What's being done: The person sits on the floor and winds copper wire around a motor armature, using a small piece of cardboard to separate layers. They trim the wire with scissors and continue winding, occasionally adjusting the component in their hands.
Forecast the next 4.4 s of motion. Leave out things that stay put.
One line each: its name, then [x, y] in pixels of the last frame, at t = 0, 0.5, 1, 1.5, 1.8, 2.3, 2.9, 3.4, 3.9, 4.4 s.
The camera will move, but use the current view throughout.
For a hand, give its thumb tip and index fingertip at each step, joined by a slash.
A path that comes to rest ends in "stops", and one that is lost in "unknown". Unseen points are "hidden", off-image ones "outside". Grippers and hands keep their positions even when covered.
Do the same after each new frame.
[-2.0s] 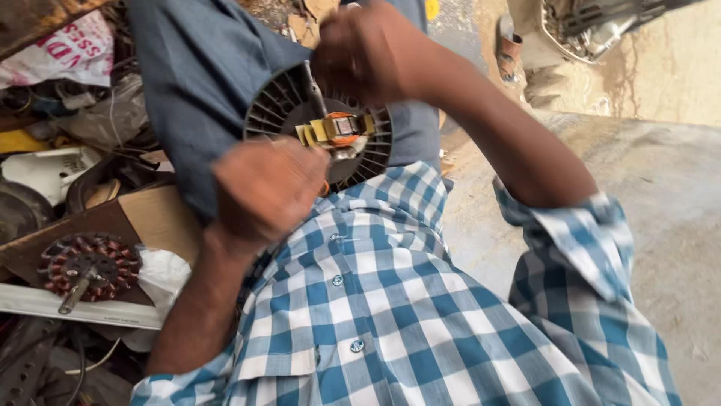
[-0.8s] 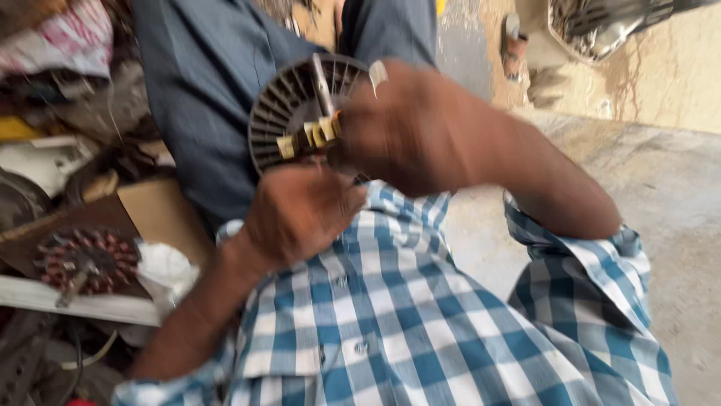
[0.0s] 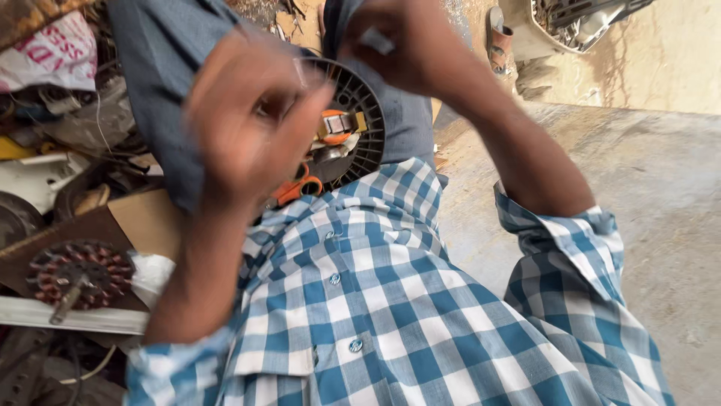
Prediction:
left hand: [335, 110]/[320, 109] [318, 174]/[314, 165] [344, 127]/[336, 113] [348, 87]/[334, 73] [321, 166]/[320, 160] [343, 124]/[335, 115] [345, 96]/[337, 85] [340, 86]/[327, 76] [300, 136]/[291, 136] [332, 170]/[330, 158]
right hand: [354, 63]/[353, 56] [335, 107]/[331, 103] [361, 189]/[361, 184] [375, 130]/[376, 123] [332, 106]/[331, 99] [366, 186]/[366, 178] [371, 188]/[371, 189] [386, 75]/[380, 71] [344, 64]/[346, 60] [346, 144]/[340, 138]

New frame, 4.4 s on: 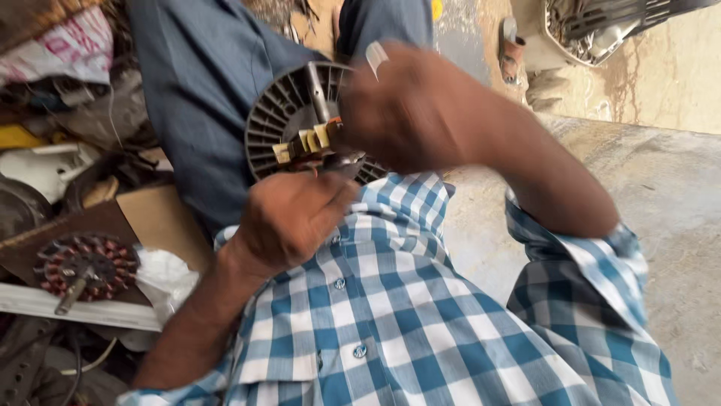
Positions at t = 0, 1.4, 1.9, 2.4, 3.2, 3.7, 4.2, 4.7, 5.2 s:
thin copper wire: hidden hidden hidden [313, 64] [337, 87] hidden hidden hidden hidden
left hand: [342, 175]/[340, 163] [340, 181]/[337, 177] [353, 154]/[367, 126] [332, 103]/[327, 84] [324, 133]/[315, 134] [341, 176]/[342, 162] [342, 104]/[344, 95] [325, 166]/[318, 165] [347, 119]/[343, 113]
right hand: [357, 150]/[351, 144] [353, 134]/[344, 130] [319, 59]/[327, 52] [325, 58]/[330, 45] [362, 59]/[361, 50] [360, 133]/[358, 122] [377, 187]/[374, 179] [341, 121]/[334, 110] [373, 196]/[365, 193]

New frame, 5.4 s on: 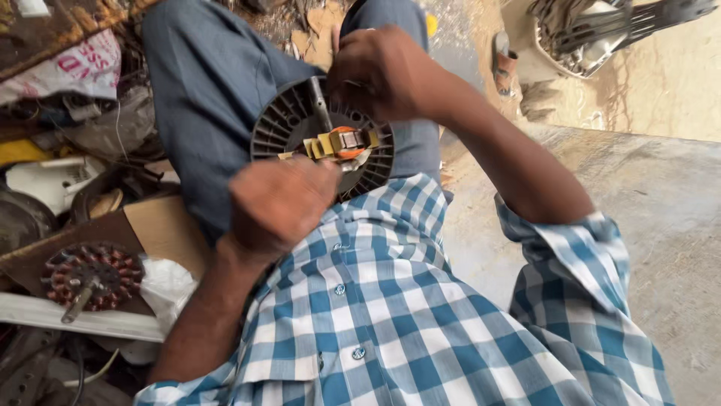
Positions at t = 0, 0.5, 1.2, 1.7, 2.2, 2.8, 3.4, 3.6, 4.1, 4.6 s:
thin copper wire: hidden [315, 153] [334, 111] [309, 155] hidden hidden hidden hidden hidden [335, 104]
left hand: [333, 185]/[325, 186] [355, 142]/[349, 140] [332, 170]/[322, 165] [349, 140]/[350, 129] [360, 106]/[349, 89] [366, 105]/[351, 97] [332, 104]/[319, 109] [346, 102]/[339, 96] [347, 109]/[334, 105] [318, 163]/[317, 161]
right hand: [356, 107]/[346, 104] [367, 212]/[363, 203] [344, 104]/[346, 94] [370, 202]/[367, 198] [381, 147]/[394, 146] [395, 89]/[399, 90] [385, 63]/[388, 54] [383, 189]/[374, 185] [396, 84]/[394, 74] [353, 91]/[352, 84]

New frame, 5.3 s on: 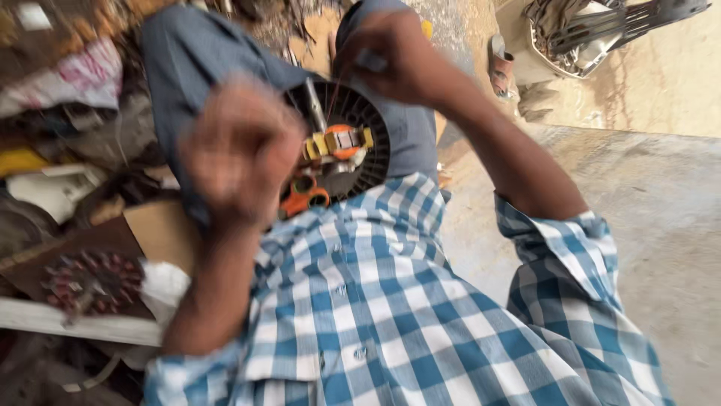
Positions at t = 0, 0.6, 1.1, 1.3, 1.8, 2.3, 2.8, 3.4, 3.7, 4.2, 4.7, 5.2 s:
left hand: [311, 141]/[300, 138] [316, 166]/[307, 164] [330, 166]/[321, 162] [318, 158]/[308, 154] [337, 183]/[337, 178] [349, 117]/[348, 102] [360, 102]/[345, 93] [323, 181]/[316, 177] [309, 137]/[303, 139] [343, 188]/[344, 181] [345, 121]/[340, 111] [345, 105]/[336, 97]
right hand: [357, 76]/[359, 65] [344, 89]/[346, 88] [356, 177]/[349, 175] [352, 86]/[351, 80] [357, 144]/[355, 140] [368, 199]/[372, 193] [380, 99]/[376, 92] [348, 139]/[344, 125] [351, 94]/[356, 83] [354, 152]/[345, 148] [368, 190]/[371, 185] [391, 102]/[387, 89]

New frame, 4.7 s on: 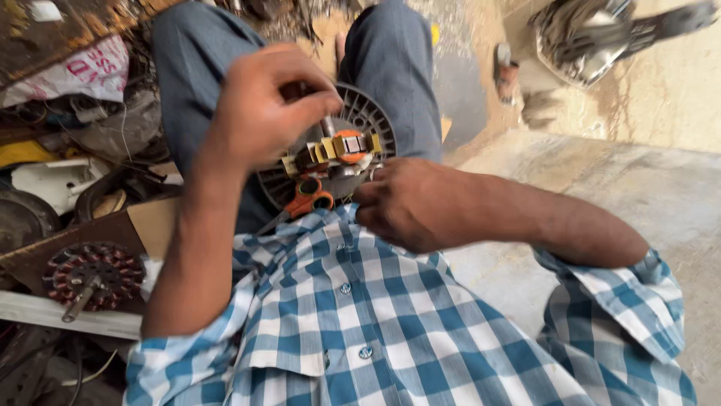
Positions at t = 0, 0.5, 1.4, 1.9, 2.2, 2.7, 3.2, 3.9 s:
thin copper wire: hidden hidden hidden hidden hidden [351, 76] [223, 78] [223, 78]
left hand: [353, 125]/[347, 115] [352, 108]/[344, 100] [344, 152]/[343, 144] [355, 122]/[352, 115] [344, 187]/[339, 184] [327, 170]/[315, 122] [320, 177]/[290, 116] [317, 167]/[317, 157]
right hand: [372, 194]/[376, 189] [398, 106]/[394, 94] [374, 198]/[372, 194] [384, 157]/[377, 148] [360, 147]/[351, 141] [378, 41]/[373, 43] [350, 189]/[329, 137] [327, 183]/[319, 128]

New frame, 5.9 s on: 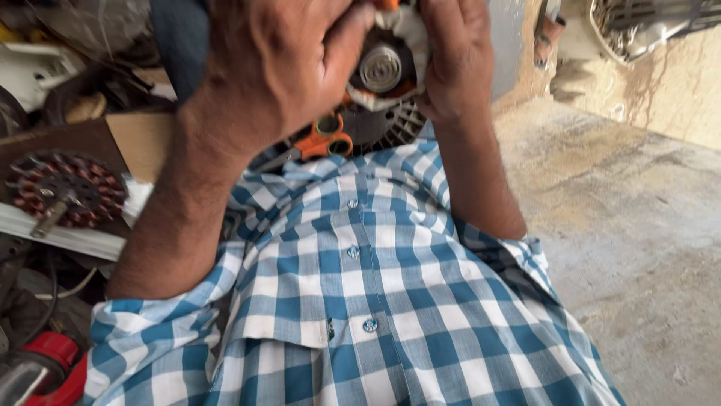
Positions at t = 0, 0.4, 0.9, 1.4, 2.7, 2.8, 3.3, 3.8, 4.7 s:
motor armature with yellow insulation and steel shaft: [380, 47] [388, 58] [387, 62] [360, 72] [368, 86] [363, 99] stops
orange-handled scissors: [311, 145] [311, 145] [311, 145] [311, 145] [311, 145] [311, 145] [311, 145] [325, 130] [532, 12]
left hand: [361, 19]/[355, 2] [389, 37]/[389, 24] [373, 81]/[363, 51] [361, 101]/[326, 20] [362, 98]/[348, 47] [307, 79]/[287, 47] [121, 140]/[108, 141] [35, 193]/[24, 193] [236, 138]/[228, 135]
right hand: [420, 4]/outside [453, 3]/outside [485, 16]/[440, 2] [410, 73]/[390, 53] [409, 106]/[401, 33] [440, 41]/outside [533, 36]/[542, 30] [377, 128]/[335, 108] [513, 33]/outside

